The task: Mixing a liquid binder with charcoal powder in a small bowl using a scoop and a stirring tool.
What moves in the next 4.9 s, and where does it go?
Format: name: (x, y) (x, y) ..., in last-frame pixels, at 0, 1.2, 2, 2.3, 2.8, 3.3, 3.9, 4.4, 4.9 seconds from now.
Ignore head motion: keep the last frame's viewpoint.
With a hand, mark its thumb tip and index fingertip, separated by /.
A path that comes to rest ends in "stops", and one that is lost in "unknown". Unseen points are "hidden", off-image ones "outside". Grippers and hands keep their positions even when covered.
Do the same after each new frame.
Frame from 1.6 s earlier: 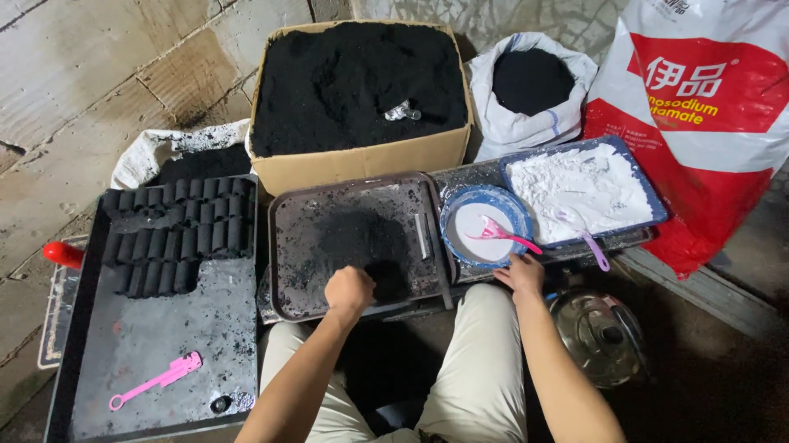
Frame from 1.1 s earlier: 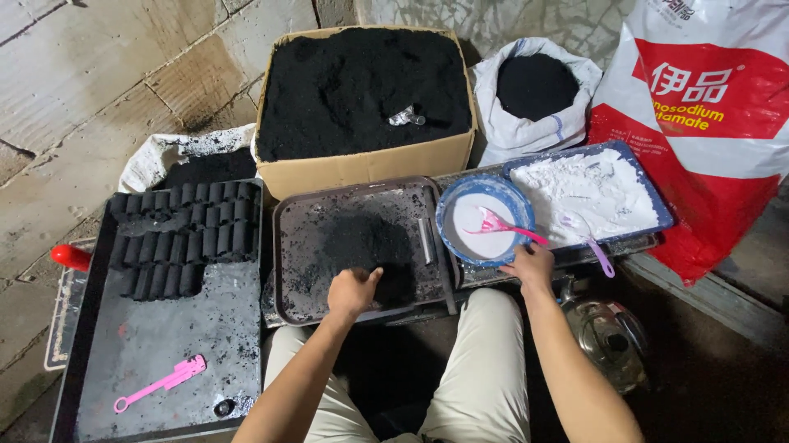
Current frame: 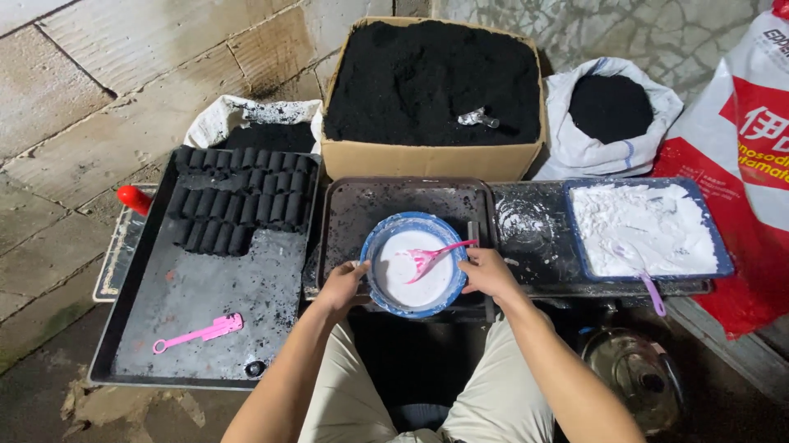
blue bowl: (414, 265) (421, 273) (421, 254) (423, 256) (418, 253) (421, 253) (421, 254) (421, 253) (417, 246)
pink plastic spoon: (438, 255) (438, 256) (432, 255) (431, 254) (440, 237) (437, 222) (426, 248) (436, 274) (449, 256)
left hand: (379, 256)/(367, 265) (392, 284)/(391, 284) (392, 271)/(393, 271) stops
right hand: (456, 264)/(461, 254) (458, 252)/(471, 242) (441, 255)/(442, 253) (441, 256)/(440, 254) (457, 240)/(457, 240) (452, 228)/(450, 225) (442, 258)/(439, 254) (455, 280)/(454, 280) (469, 265)/(471, 268)

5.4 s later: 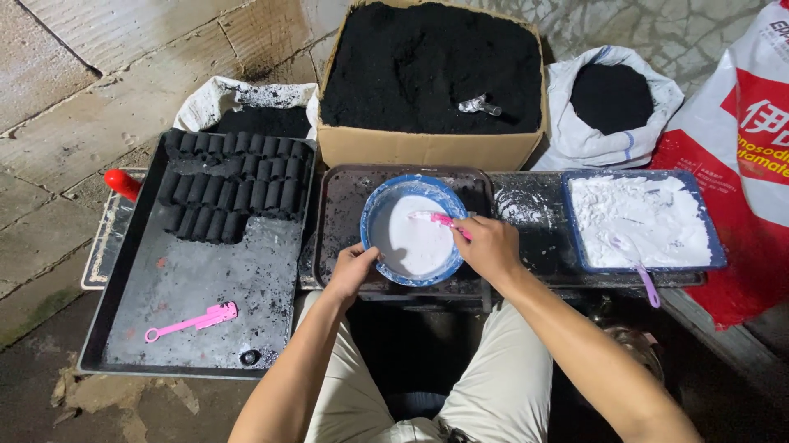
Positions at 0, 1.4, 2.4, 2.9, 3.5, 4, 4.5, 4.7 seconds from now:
blue bowl: (414, 230) (416, 227) (412, 228) (403, 223) (386, 211) (360, 200) (354, 197) (354, 194)
pink plastic spoon: (439, 219) (449, 213) (421, 247) (404, 235) (419, 209) (430, 200) (444, 209) (456, 208)
left hand: (383, 257)/(386, 259) (388, 246)/(382, 236) (392, 246)/(377, 235) (384, 239)/(368, 229) (369, 228)/(357, 222) (344, 221)/(330, 218) (341, 218)/(324, 215) (340, 218)/(324, 215)
right hand: (456, 229)/(454, 227) (464, 222)/(463, 221) (432, 255)/(438, 248) (410, 238)/(418, 236) (430, 213)/(437, 213) (445, 204)/(454, 204) (462, 214)/(469, 212) (473, 213)/(480, 211)

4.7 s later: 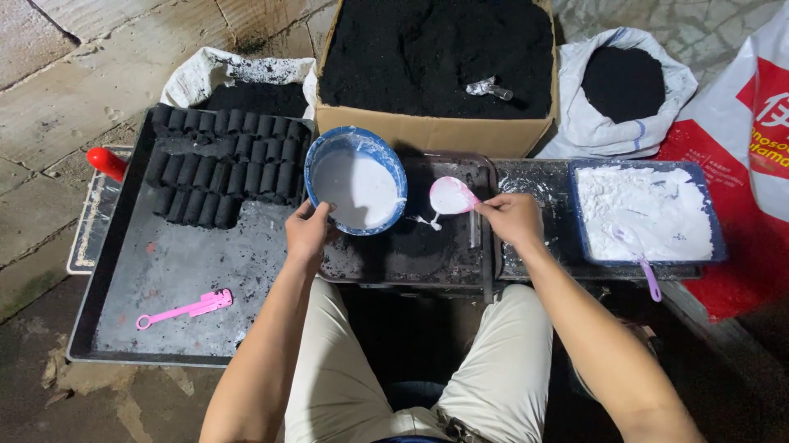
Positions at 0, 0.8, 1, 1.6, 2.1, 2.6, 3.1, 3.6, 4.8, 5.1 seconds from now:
blue bowl: (355, 181) (341, 170) (336, 169) (345, 170) (361, 171) (372, 178) (379, 187) (378, 190) (353, 182) (344, 177)
pink plastic spoon: (461, 198) (440, 178) (433, 185) (435, 199) (429, 179) (408, 174) (404, 200) (392, 212) (433, 190) (437, 194)
left hand: (340, 206)/(323, 203) (326, 196)/(311, 193) (324, 193)/(310, 190) (331, 195)/(317, 192) (344, 197)/(326, 190) (356, 204)/(340, 194) (362, 208)/(347, 200) (359, 208)/(344, 200) (342, 204)/(326, 199) (331, 201)/(315, 197)
right hand: (478, 204)/(485, 201) (455, 185)/(460, 183) (449, 195)/(454, 191) (455, 209)/(456, 210) (446, 188)/(446, 186) (428, 183)/(429, 183) (421, 208)/(420, 205) (402, 215)/(409, 215) (451, 196)/(458, 191) (457, 199)/(464, 195)

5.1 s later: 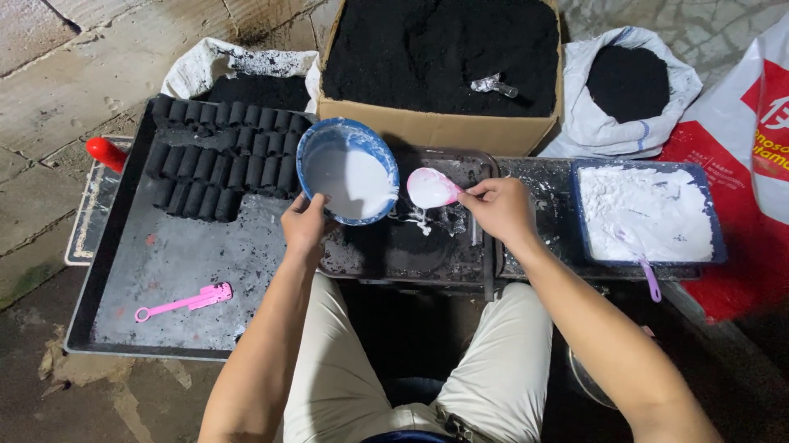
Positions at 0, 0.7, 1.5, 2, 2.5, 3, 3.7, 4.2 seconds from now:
blue bowl: (348, 171) (340, 164) (350, 161) (365, 168) (376, 173) (385, 181) stops
pink plastic spoon: (441, 190) (431, 179) (443, 184) (427, 170) (406, 170) (414, 193) (423, 171) (429, 183)
left hand: (334, 195)/(318, 191) (326, 189)/(308, 187) (336, 188)/(320, 184) (351, 192)/(333, 187) (365, 195)/(344, 186) (367, 203)/(348, 198) (373, 202)/(357, 194) (370, 200)/(356, 194)
right hand: (461, 195)/(468, 191) (447, 190)/(449, 185) (466, 197)/(466, 197) (443, 178)/(443, 174) (423, 169)/(431, 180) (430, 198)/(429, 201) (442, 177)/(449, 172) (453, 184)/(452, 181)

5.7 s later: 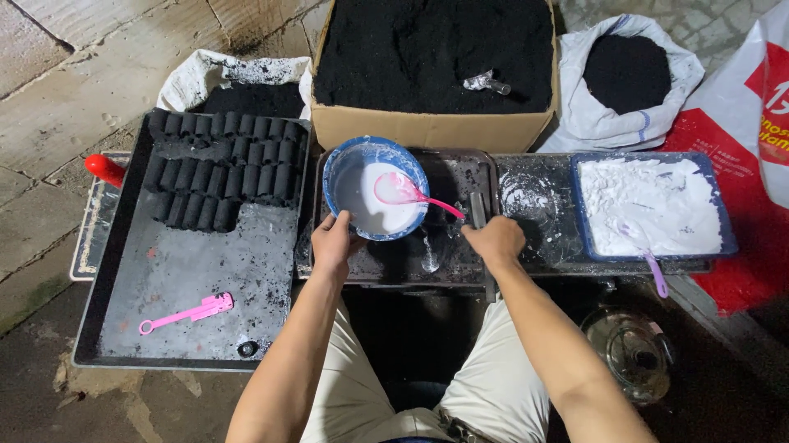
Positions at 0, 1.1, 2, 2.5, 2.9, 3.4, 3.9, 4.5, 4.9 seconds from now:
blue bowl: (375, 188) (283, 168) (294, 161) (300, 162) (319, 162) (339, 161) (341, 159) (325, 149) (328, 157)
pink plastic spoon: (415, 196) (332, 172) (340, 163) (344, 166) (363, 167) (381, 165) (382, 164) (367, 154) (368, 161)
short metal tube: (477, 210) (360, 243) (302, 247) hidden hidden hidden hidden hidden hidden
long dark rod: (489, 283) (489, 283) (489, 283) (489, 283) (489, 283) (477, 221) (486, 221) (350, 277) (229, 270)
left hand: (356, 213)/(347, 209) (265, 205)/(259, 200) (271, 198)/(271, 194) (281, 197)/(281, 195) (297, 196)/(298, 195) (320, 189)/(314, 187) (323, 187)/(314, 187) (297, 184)/(306, 178) (306, 190)/(306, 188)
right hand: (467, 232)/(484, 239) (363, 261)/(371, 274) (298, 261)/(302, 260) (286, 265)/(289, 268) (345, 263)/(345, 265) (482, 268)/(498, 261) (490, 269)/(499, 266) (383, 323)/(381, 314) (299, 306)/(304, 301)

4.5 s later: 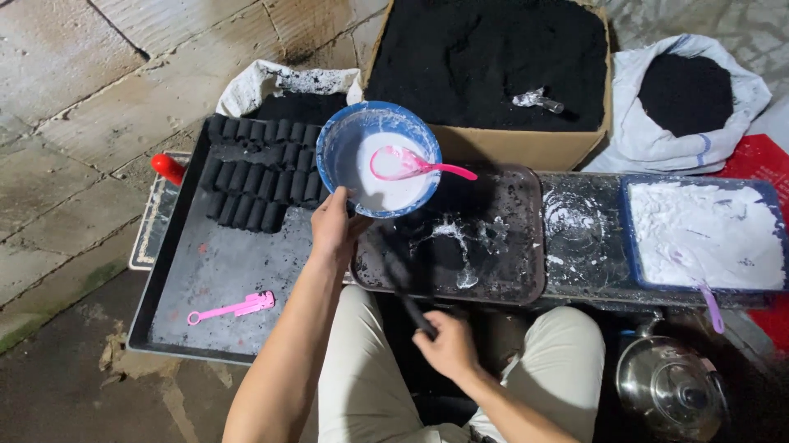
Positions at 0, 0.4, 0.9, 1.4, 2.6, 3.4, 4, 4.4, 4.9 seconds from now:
blue bowl: (378, 160) (380, 167) (380, 165) (386, 167) (439, 206) (458, 202) (459, 209) (456, 212) (452, 215)
pink plastic spoon: (419, 166) (419, 173) (416, 170) (420, 172) (463, 208) (484, 186) (492, 195) (492, 216) (466, 237)
long dark rod: (402, 287) (291, 271) (266, 267) (260, 269) (272, 275) stops
left hand: (350, 192)/(358, 187) (358, 198)/(355, 196) (357, 194)/(350, 194) (362, 197)/(357, 197) (414, 227)/(408, 226) (429, 222)/(425, 220) (430, 230)/(428, 228) (431, 232)/(426, 230) (430, 233)/(420, 228)
right hand: (419, 333)/(418, 324) (338, 309)/(342, 305) (317, 284)/(325, 284) (325, 271)/(331, 280) (487, 210)/(507, 215) (497, 187)/(500, 184) (504, 203)/(506, 200) (502, 228)/(503, 222) (487, 243)/(486, 239)

